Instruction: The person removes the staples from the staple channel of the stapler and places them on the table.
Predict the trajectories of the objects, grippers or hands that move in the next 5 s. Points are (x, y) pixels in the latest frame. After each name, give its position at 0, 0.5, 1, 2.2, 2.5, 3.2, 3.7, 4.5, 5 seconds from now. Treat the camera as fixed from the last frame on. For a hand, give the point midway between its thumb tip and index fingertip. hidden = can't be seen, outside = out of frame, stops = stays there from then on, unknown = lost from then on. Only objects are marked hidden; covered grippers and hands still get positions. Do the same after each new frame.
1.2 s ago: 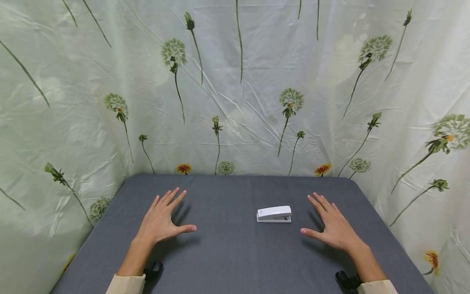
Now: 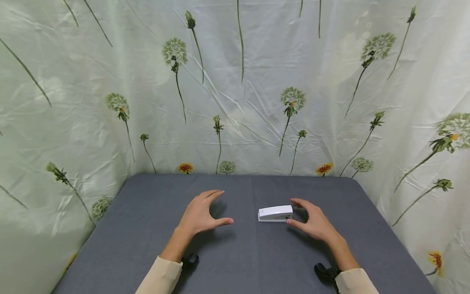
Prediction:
white stapler: (275, 214) (275, 214) (276, 214) (279, 213) (278, 212) (273, 213) (268, 214) (263, 215) (263, 215)
left hand: (225, 207) (250, 207) (269, 211) (280, 212) (279, 210) (269, 206) (257, 208) (243, 213) (242, 215)

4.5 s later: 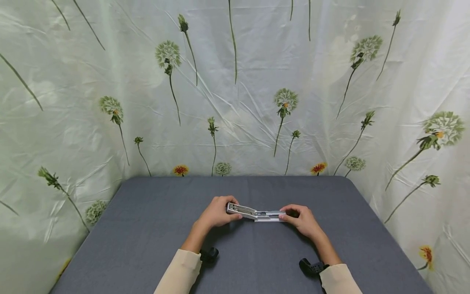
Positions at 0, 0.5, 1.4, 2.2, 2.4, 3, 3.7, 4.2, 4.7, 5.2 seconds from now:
white stapler: (258, 215) (259, 215) (260, 216) (267, 216) stops
left hand: (239, 214) (237, 216) (253, 208) (263, 217) (263, 217) (265, 217) (268, 214) (269, 212) (268, 215) (267, 217)

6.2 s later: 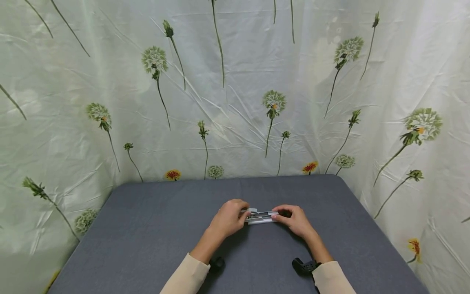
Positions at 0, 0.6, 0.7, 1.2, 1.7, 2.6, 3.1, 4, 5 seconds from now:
silver staple strip: (252, 210) (239, 206) (236, 206) (223, 206) (210, 208) (208, 219) (207, 221) (207, 222) hidden
left hand: (249, 213) (235, 209) (232, 209) (218, 210) (205, 211) (203, 222) (203, 223) (202, 224) (220, 211)

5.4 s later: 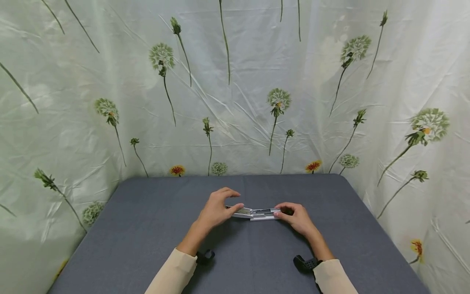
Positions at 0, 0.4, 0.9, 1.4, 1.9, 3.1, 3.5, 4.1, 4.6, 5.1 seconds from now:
white stapler: (253, 214) (257, 215) (259, 213) (261, 213) (254, 213) (254, 213) (254, 213) (254, 213) (255, 213) (263, 214)
left hand: (241, 203) (255, 207) (266, 211) (270, 214) (268, 214) (272, 212) (273, 210) (273, 211) (270, 211) (266, 210)

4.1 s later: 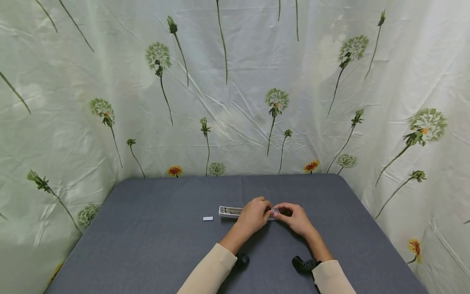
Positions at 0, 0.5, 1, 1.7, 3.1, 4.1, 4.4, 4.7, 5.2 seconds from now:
silver staple strip: hidden hidden (265, 208) (260, 205) (223, 201) (195, 210) (192, 212) (192, 215) (195, 218)
left hand: (271, 212) (268, 212) (264, 211) (256, 207) (219, 204) (189, 212) (186, 215) (187, 217) (190, 220)

